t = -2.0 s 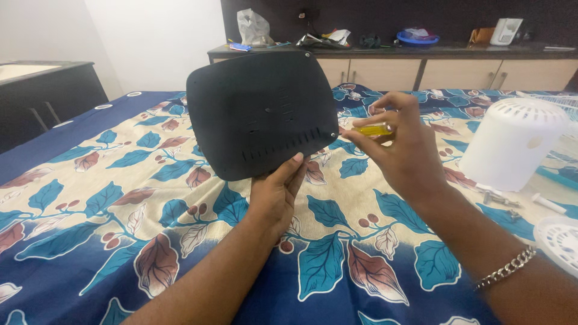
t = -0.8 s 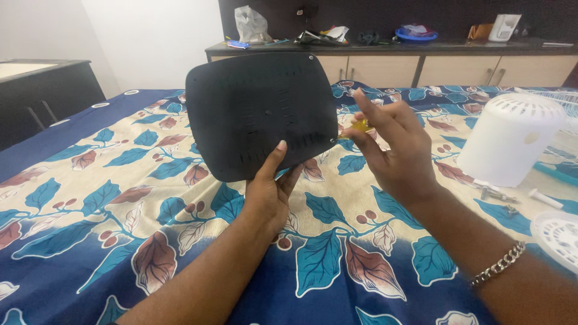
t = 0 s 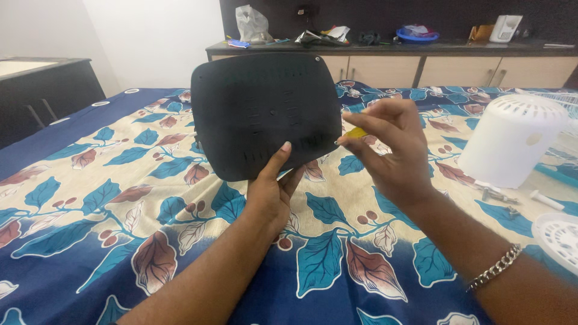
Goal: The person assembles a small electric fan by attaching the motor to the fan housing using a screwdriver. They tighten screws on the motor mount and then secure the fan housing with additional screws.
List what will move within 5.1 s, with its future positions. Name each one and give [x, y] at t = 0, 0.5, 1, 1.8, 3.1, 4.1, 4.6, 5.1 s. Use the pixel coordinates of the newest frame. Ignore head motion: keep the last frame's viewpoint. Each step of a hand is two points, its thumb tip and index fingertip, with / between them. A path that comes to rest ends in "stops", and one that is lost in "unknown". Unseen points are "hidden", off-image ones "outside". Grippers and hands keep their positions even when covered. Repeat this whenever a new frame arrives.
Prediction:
black fan base with motor: [266, 116] [269, 116] [267, 114] [268, 105] [270, 108] [271, 108] [269, 108] [285, 109]
yellow screwdriver: [359, 133] [364, 126] [361, 123] [379, 119] [372, 121] [378, 123] [396, 123] [373, 142]
small silver screw: [336, 143] [338, 143] [338, 141] [343, 133] [342, 135] [343, 137] [341, 134] [348, 148]
small silver screw: [317, 59] [320, 60] [317, 57] [319, 49] [322, 52] [322, 52] [318, 50] [343, 63]
left hand: [289, 148]/[279, 143] [291, 148]/[279, 145] [291, 148]/[286, 147] [287, 145]/[287, 140] [287, 148]/[288, 144] [288, 148]/[289, 144] [288, 147]/[289, 143] [301, 154]/[294, 143]
right hand: [344, 142]/[346, 118] [355, 127]/[357, 101] [358, 123]/[358, 94] [375, 118]/[382, 88] [377, 127]/[372, 100] [373, 121]/[381, 97] [369, 129]/[374, 118] [348, 150]/[352, 151]

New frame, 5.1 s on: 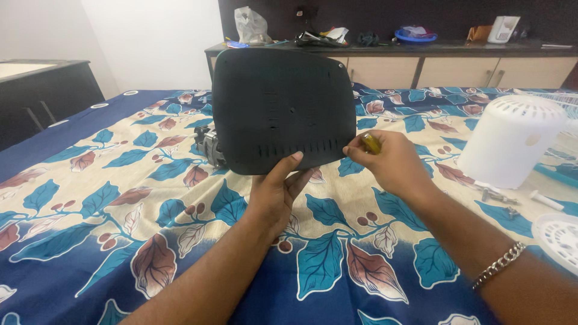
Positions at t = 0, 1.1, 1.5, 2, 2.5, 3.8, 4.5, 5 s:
black fan base with motor: [284, 111] [293, 112] [288, 114] [272, 115] [278, 114] [274, 115] [291, 115] [279, 114]
yellow screwdriver: [371, 144] [385, 136] [401, 166] [420, 136] [397, 90] [385, 71] [382, 54] [380, 63]
small silver screw: [340, 65] [352, 75] [346, 71] [330, 63] [345, 75] [339, 71] [359, 87] [344, 74]
left hand: [299, 156]/[292, 145] [306, 160]/[297, 150] [303, 158]/[294, 150] [279, 144]/[287, 150] [270, 143]/[291, 149] [271, 144]/[286, 149] [290, 151]/[293, 150] [277, 147]/[289, 150]
right hand: [346, 151]/[350, 153] [367, 150]/[367, 146] [388, 186]/[388, 182] [421, 112]/[407, 114] [411, 71]/[399, 85] [379, 64]/[389, 65] [366, 60]/[384, 33] [374, 60]/[395, 18]

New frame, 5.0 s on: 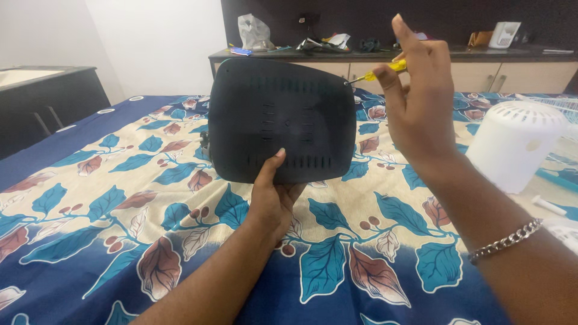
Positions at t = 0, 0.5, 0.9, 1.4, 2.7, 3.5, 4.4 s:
yellow screwdriver: [381, 72] [369, 67] [373, 82] [383, 88] [381, 74] [380, 83] [398, 87]
small silver screw: [346, 83] [334, 77] [357, 97] [354, 100] [348, 94] [348, 94] [363, 108]
left hand: [280, 153]/[292, 156] [271, 152]/[284, 154] [287, 164]/[292, 161] [279, 165]/[285, 161] [278, 166]/[283, 160] [277, 165]/[285, 161] [282, 155]/[281, 151]
right hand: [375, 69]/[396, 30] [363, 71]/[375, 56] [363, 83]/[369, 62] [384, 88]/[384, 64] [377, 79]/[383, 57] [371, 86]/[373, 69] [388, 74]/[403, 73]

